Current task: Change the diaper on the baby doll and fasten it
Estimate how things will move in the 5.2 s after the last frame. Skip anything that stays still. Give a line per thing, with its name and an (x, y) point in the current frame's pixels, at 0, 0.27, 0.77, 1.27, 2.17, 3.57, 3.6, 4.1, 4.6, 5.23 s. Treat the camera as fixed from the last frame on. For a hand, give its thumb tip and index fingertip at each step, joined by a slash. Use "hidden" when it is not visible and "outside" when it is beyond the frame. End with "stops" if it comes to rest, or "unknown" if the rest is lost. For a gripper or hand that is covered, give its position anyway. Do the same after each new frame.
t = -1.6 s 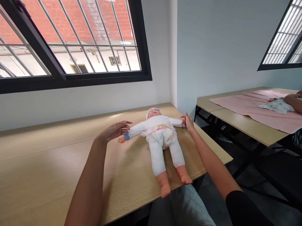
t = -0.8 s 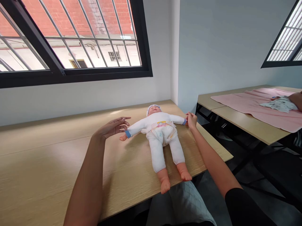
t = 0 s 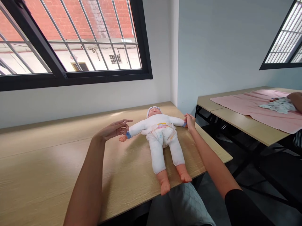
right hand: (187, 114)/(185, 116) (188, 115)/(186, 117) (188, 112)/(188, 116) (188, 112)/(187, 117) (190, 114)/(188, 117) (189, 113)/(187, 117) (188, 113)/(186, 117) (187, 110)/(184, 115) stops

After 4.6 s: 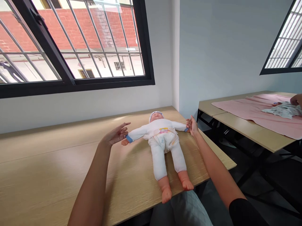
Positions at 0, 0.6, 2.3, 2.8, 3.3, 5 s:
baby doll in white outfit: (162, 132) (162, 132) (162, 132) (162, 132) (162, 132) (162, 141)
white patterned diaper: (164, 139) (164, 139) (164, 139) (164, 139) (164, 139) (167, 161)
left hand: (127, 126)/(130, 124) (130, 125)/(133, 122) (121, 124)/(128, 126) (119, 124)/(126, 126) (119, 126)/(124, 127) (146, 138)/(147, 144)
right hand: (191, 114)/(187, 120) (190, 114)/(183, 119) (194, 116)/(190, 118) (199, 118)/(194, 118) (202, 120)/(198, 121) (177, 132)/(172, 129)

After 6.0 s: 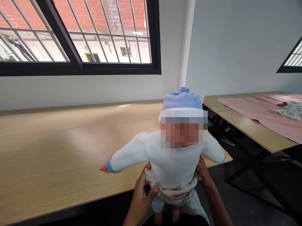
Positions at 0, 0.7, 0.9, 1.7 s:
white patterned diaper: (174, 193) (172, 197) (172, 195) (172, 199)
left hand: (156, 186)/(151, 163) (156, 193)/(140, 179) (165, 205)/(153, 206) (169, 209)/(171, 211)

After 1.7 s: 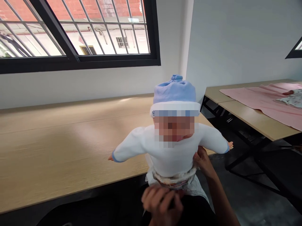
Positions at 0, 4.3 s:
baby doll in white outfit: (172, 153) (166, 116)
white patterned diaper: (174, 182) (185, 170)
left hand: (172, 189)/(173, 190) (158, 121)/(155, 121)
right hand: (192, 152)/(187, 149) (175, 117)/(176, 113)

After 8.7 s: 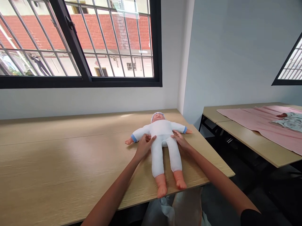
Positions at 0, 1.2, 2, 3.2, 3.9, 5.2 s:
left hand: (155, 135)/(152, 137) (157, 136)/(158, 134) (159, 137)/(160, 137) stops

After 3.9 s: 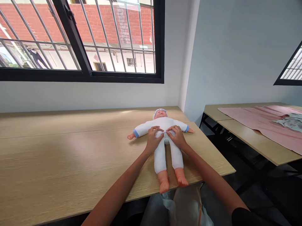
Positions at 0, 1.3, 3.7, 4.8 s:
white patterned diaper: (185, 205) (185, 205) (191, 189) (282, 140)
left hand: (163, 133)/(163, 132) (162, 132)/(163, 132) (153, 162)/(157, 159) (160, 161)/(170, 166)
right hand: (167, 132)/(166, 132) (167, 133)/(166, 132) (196, 192)/(188, 175) (294, 125)/(295, 125)

